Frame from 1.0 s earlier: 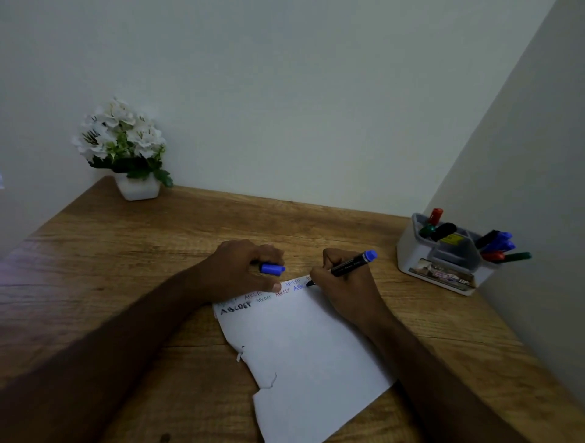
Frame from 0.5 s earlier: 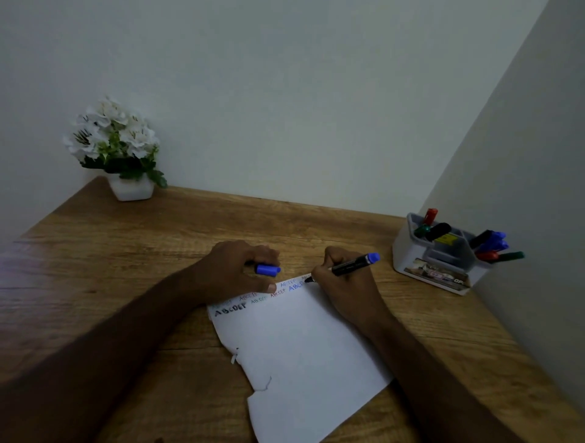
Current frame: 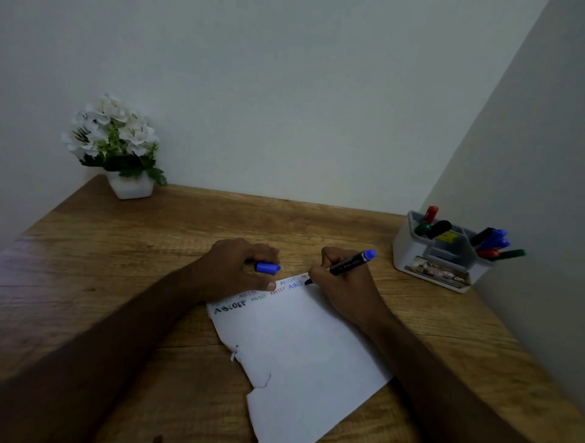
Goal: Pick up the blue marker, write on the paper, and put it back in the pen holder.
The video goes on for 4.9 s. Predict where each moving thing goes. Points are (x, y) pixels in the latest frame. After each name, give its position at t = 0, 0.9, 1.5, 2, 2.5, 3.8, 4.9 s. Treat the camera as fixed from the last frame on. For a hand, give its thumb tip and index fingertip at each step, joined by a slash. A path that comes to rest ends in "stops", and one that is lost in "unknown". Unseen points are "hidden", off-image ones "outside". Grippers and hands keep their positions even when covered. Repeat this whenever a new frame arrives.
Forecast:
blue marker with black and silver barrel: (341, 268) (344, 263) (348, 265) (343, 267) (344, 265) (343, 264) (354, 255)
blue marker cap: (267, 268) (267, 268) (267, 268) (267, 267) (267, 268) (267, 268) (274, 249)
left hand: (276, 286)/(281, 258) (278, 287)/(282, 257) (276, 285)/(282, 258) (276, 285)/(281, 257) (277, 285)/(281, 257) (277, 285)/(280, 259) (279, 258)/(288, 242)
right hand: (314, 272)/(336, 278) (320, 267)/(337, 275) (319, 269)/(333, 276) (317, 272)/(338, 277) (319, 269)/(338, 276) (317, 267)/(338, 274) (335, 250)/(336, 254)

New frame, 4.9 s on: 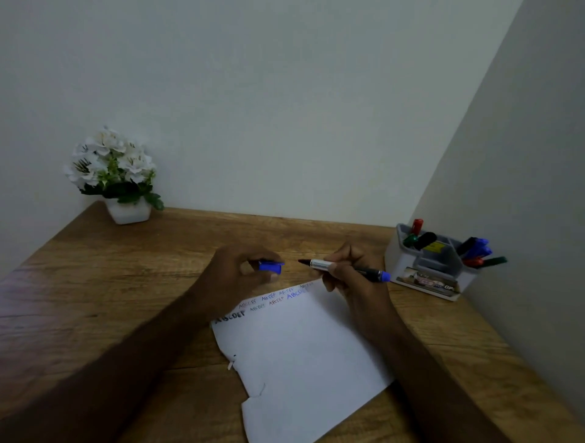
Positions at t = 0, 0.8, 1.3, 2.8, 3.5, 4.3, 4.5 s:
blue marker with black and silver barrel: (346, 269) (328, 273) (325, 271) (438, 203) (425, 219) (425, 234) (425, 234)
blue marker cap: (270, 267) (282, 271) (281, 270) (464, 208) (429, 205) (424, 225) (424, 225)
left hand: (275, 275)/(283, 260) (286, 287)/(291, 260) (283, 268)/(290, 269) (361, 224)/(353, 241) (382, 234)/(378, 236) (391, 248)/(389, 247) (398, 262)/(393, 243)
right hand: (328, 265)/(328, 269) (316, 272)/(322, 273) (317, 267)/(327, 279) (435, 201)/(441, 204) (413, 212)/(420, 212) (481, 202)/(473, 206) (522, 261)/(517, 247)

